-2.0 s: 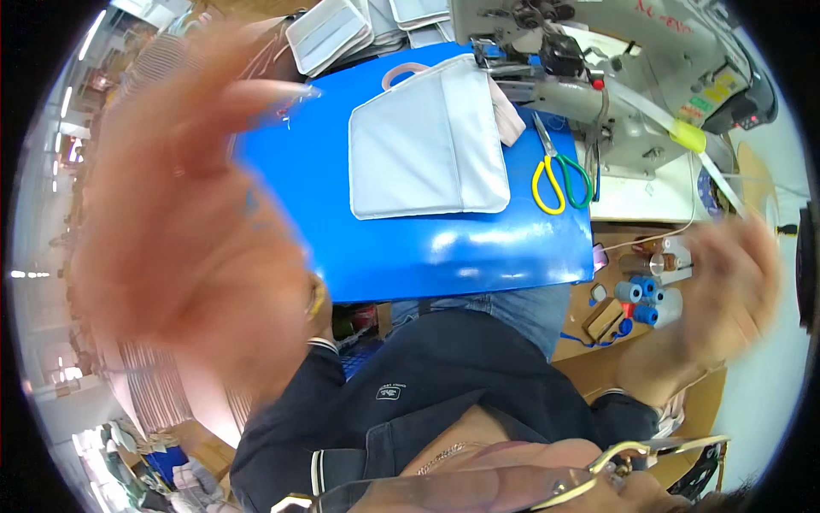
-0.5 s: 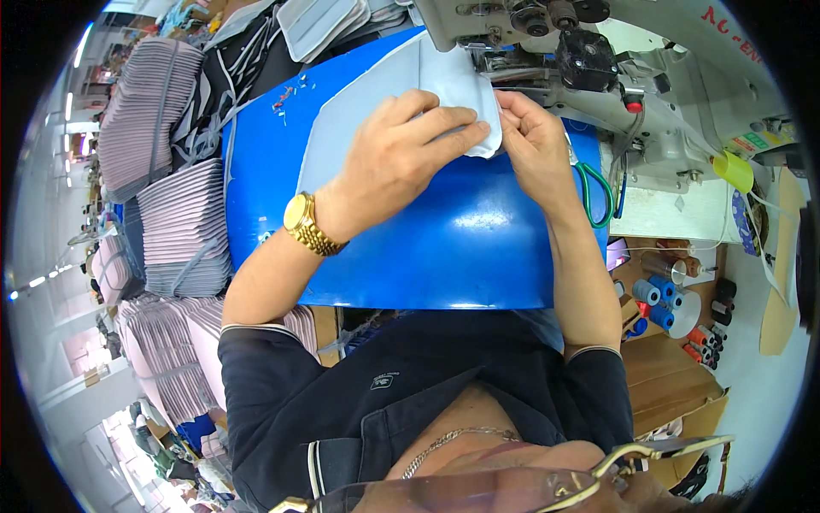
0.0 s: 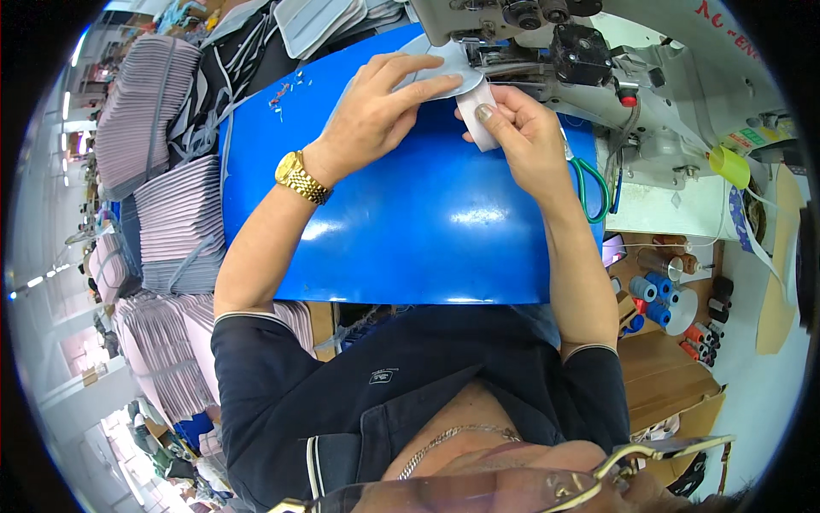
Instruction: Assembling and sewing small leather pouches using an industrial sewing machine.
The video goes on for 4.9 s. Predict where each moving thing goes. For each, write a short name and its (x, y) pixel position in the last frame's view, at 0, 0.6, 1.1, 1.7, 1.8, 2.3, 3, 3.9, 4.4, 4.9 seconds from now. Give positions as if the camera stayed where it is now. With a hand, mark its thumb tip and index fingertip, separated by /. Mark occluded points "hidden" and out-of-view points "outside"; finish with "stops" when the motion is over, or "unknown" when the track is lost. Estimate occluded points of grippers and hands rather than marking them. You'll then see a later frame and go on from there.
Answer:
gray-lined pink pouch: (416, 62) (359, 114) (451, 170) (413, 183) (416, 176) (402, 103) (348, 54) (417, 190) (437, 135) (446, 167)
left hand: (415, 96)/(458, 79) (451, 108)/(471, 77) (480, 220)/(478, 153) (440, 304)/(482, 285) (438, 289)/(484, 270) (419, 187)/(479, 175) (415, 100)/(465, 75) (470, 99)/(469, 92) (460, 216)/(445, 148) (443, 223)/(443, 173)
right hand: (482, 106)/(469, 94) (484, 106)/(472, 93) (482, 109)/(465, 89) (482, 107)/(464, 87) (481, 107)/(463, 87) (483, 103)/(463, 92) (475, 109)/(461, 93) (483, 100)/(474, 95) (511, 172)/(488, 166) (510, 177)/(497, 145)

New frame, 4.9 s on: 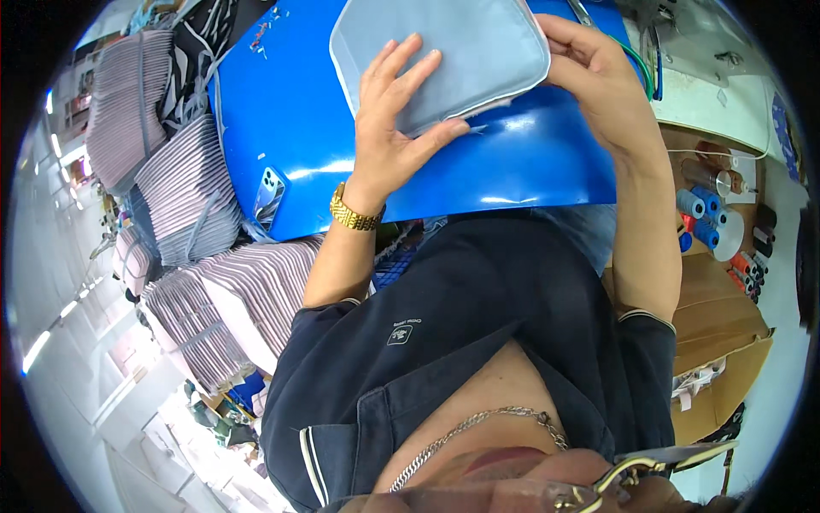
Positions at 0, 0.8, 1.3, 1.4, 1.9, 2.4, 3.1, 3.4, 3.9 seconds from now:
gray-lined pink pouch: (446, 51) (426, 19) outside outside (344, 34) (490, 99) (412, 51) (421, 61) (413, 43)
left hand: (458, 121)/(444, 60) (426, 109)/(487, 83) (395, 31)/(461, 2) (388, 15)/outside outside outside (323, 37)/(305, 21) (356, 97)/(368, 85) (362, 97)/(360, 82)
right hand: (528, 56)/(506, 25) (516, 97)/(486, 90) (484, 22)/(469, 36) (476, 7)/(466, 26) outside/(474, 3) outside/(481, 7) (482, 5)/(477, 39) outside (509, 35)/(529, 58)

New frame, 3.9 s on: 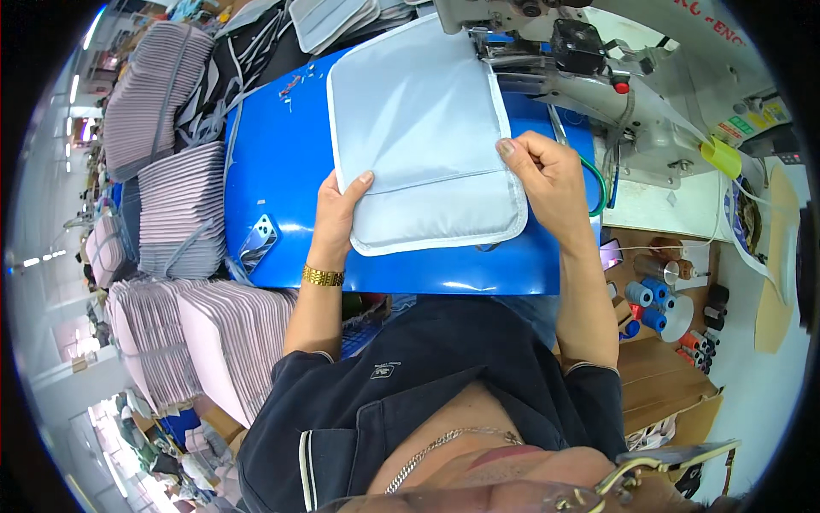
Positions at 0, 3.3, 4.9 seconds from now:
gray-lined pink pouch: (423, 139) (407, 78) (425, 177)
left hand: (369, 173)/(368, 159) (439, 112)/(467, 80) (424, 143)/(424, 132)

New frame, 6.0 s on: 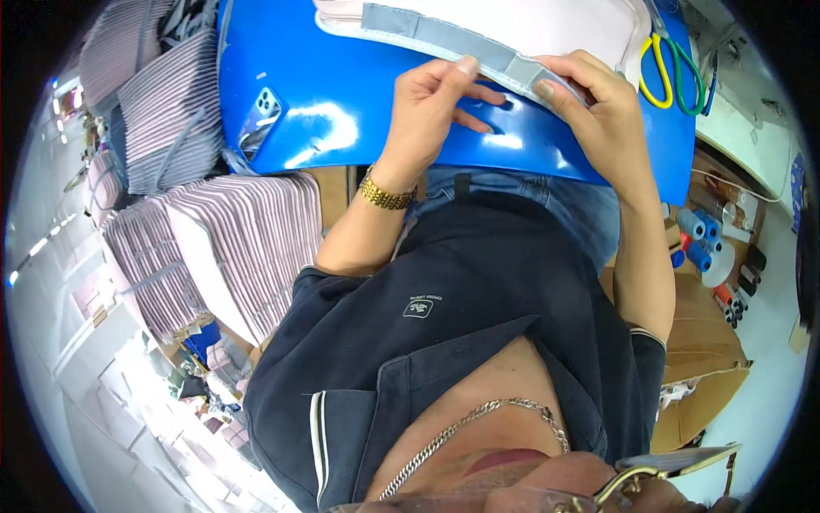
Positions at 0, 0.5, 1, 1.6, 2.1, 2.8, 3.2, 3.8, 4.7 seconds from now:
gray-lined pink pouch: (493, 28) (513, 33) (512, 55) (507, 50) (512, 41) (513, 38) (537, 54) (505, 43) (507, 29)
left hand: (471, 64)/(487, 69) (517, 100)/(523, 98) (465, 108)/(466, 94) (487, 132)/(497, 120) (480, 34)/(485, 14) (470, 68)/(477, 43) (476, 37)/(487, 17) (342, 141)/(331, 135) (188, 248)/(192, 255)
right hand: (542, 86)/(537, 61) (549, 92)/(541, 79) (643, 100)/(641, 76) (581, 146)/(577, 132) (611, 127)/(620, 103) (753, 230)/(762, 216) (770, 349)/(776, 341) (567, 116)/(563, 81) (561, 96)/(564, 87)

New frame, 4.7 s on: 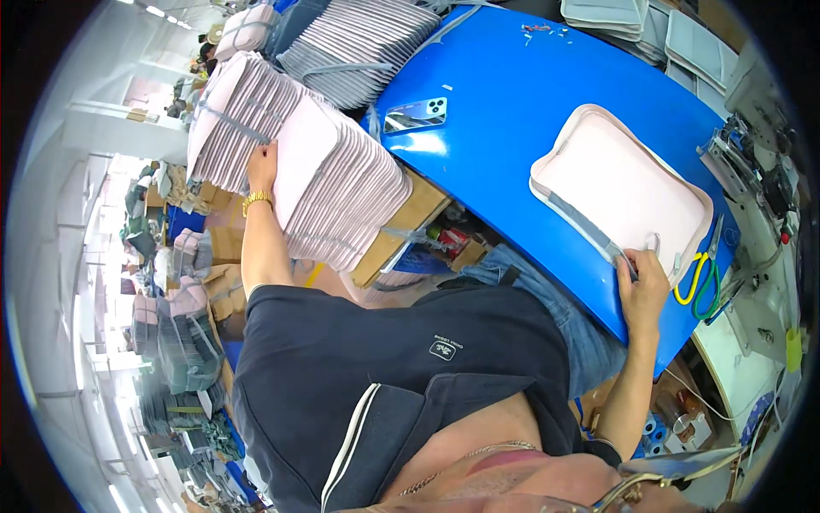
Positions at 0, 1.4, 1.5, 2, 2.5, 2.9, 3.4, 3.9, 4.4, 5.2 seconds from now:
gray-lined pink pouch: (621, 195) (624, 205) (623, 205) (617, 194) (618, 194) (623, 209) (612, 230) (613, 229) (615, 233) (598, 227)
flat pink leather panel: (307, 160) (609, 107) (611, 103) (633, 121) (648, 158) (656, 168) (638, 177) (637, 184) (641, 193) (639, 182)
left hand: (276, 139)/(270, 148) (577, 80)/(576, 69) (573, 63)/(571, 54) (565, 98)/(567, 93) (610, 124)/(610, 117) (621, 161)/(617, 142) (621, 187)/(622, 163) (600, 167)/(599, 151) (597, 169)/(600, 154) (639, 185)/(646, 172)
right hand: (622, 260)/(627, 255) (633, 275)/(645, 263) (632, 274)/(645, 262) (619, 269)/(627, 271) (681, 224)/(689, 221) (708, 227)/(719, 228) (694, 255)/(701, 252) (686, 275)/(692, 274) (681, 278)/(689, 282) (635, 241)/(642, 237)

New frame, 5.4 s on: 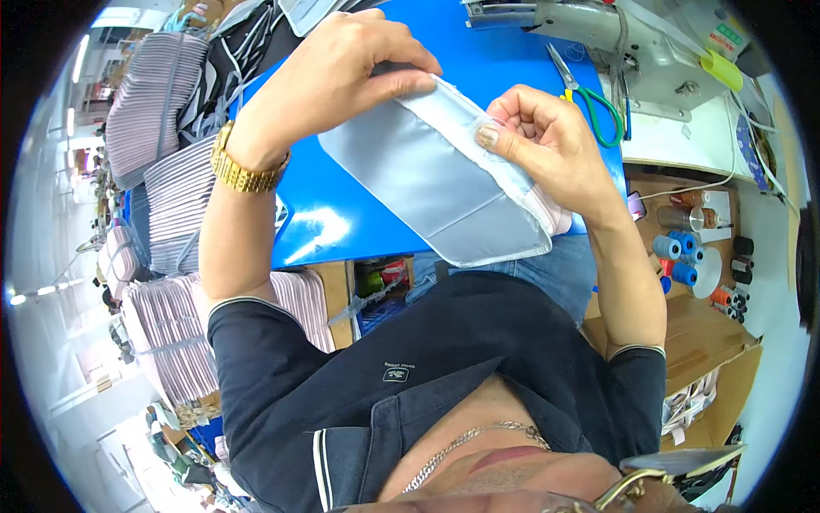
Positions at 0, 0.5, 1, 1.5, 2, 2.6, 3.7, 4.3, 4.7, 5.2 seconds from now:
gray-lined pink pouch: (442, 173) (447, 121) (463, 92) (460, 71) (461, 52) (444, 63) (444, 63) (444, 63) (444, 63) (442, 34)
left hand: (430, 83)/(432, 71) (444, 37)/(442, 33) (443, 5)/outside outside outside unknown
right hand: (477, 139)/(485, 134) (491, 89)/(482, 72) (505, 66)/(483, 37) (494, 43)/(484, 25) (537, 50)/(530, 38) unknown

